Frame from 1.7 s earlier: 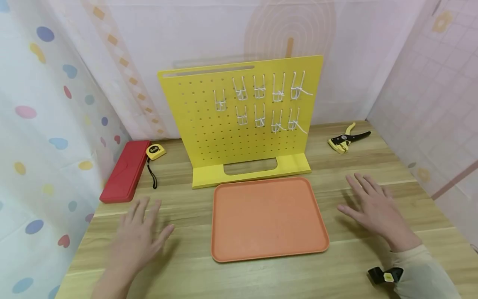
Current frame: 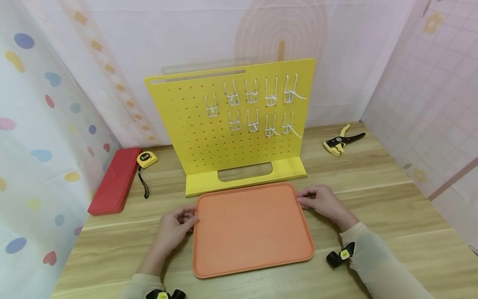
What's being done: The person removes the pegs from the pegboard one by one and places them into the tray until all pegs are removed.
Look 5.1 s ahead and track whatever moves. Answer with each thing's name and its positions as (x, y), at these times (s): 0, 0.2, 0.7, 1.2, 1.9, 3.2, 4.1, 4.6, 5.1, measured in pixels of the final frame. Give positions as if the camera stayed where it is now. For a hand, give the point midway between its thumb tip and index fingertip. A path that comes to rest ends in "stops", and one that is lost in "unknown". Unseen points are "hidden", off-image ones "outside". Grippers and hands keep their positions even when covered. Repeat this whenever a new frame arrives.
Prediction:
orange plastic tray: (252, 229) (244, 230) stops
right hand: (284, 199) (277, 198) (275, 198) (275, 198) (275, 197) (281, 132) (280, 132) (284, 129) (285, 130)

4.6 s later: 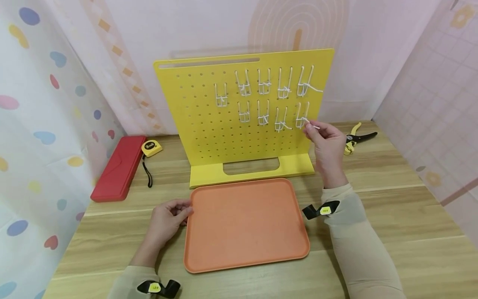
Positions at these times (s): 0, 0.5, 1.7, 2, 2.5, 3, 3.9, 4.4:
white wire peg hook: (302, 118) (297, 127) (215, 201) stops
right hand: (296, 123) (298, 124) (195, 189) (197, 189) (199, 190) (199, 191) (198, 190) (235, 158)

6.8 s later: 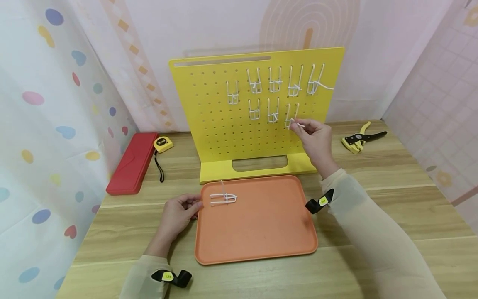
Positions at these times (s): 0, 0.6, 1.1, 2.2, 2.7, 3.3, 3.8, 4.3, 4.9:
white wire peg hook: (291, 119) (278, 152) (254, 185) (225, 217) stops
right hand: (281, 124) (275, 155) (250, 186) (211, 210) (210, 210) (210, 210) (210, 210) (210, 210) (217, 195)

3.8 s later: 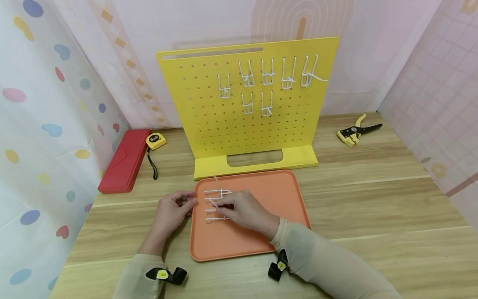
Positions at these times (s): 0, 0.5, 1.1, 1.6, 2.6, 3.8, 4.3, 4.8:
white wire peg hook: (308, 75) (308, 75) (308, 75) (308, 75) (308, 75) (310, 87) (297, 132) (267, 190)
right hand: (204, 208) (204, 207) (210, 192) (277, 120) (296, 78) (300, 91) (291, 134) (257, 188)

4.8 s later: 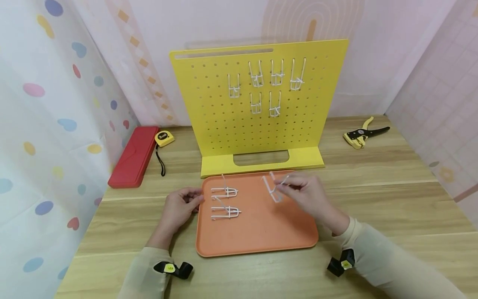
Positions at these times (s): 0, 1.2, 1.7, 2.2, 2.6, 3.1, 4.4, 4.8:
white wire peg hook: (274, 189) (224, 232) stops
right hand: (264, 186) (208, 229) (212, 230) (212, 230) (212, 229) (213, 229) (289, 104) (288, 86)

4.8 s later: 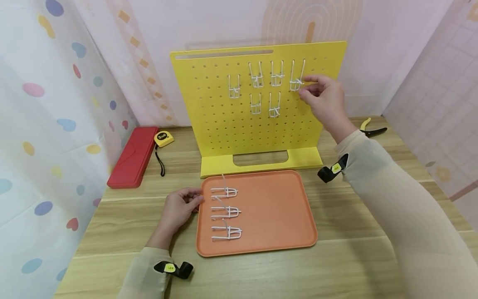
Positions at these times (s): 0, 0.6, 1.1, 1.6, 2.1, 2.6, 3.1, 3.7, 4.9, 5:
white wire peg hook: (297, 80) (296, 80) (298, 79) (298, 98) (269, 171) (253, 187) stops
right hand: (287, 87) (284, 84) (286, 83) (292, 103) (268, 168) (245, 177) (244, 179) (243, 181) stops

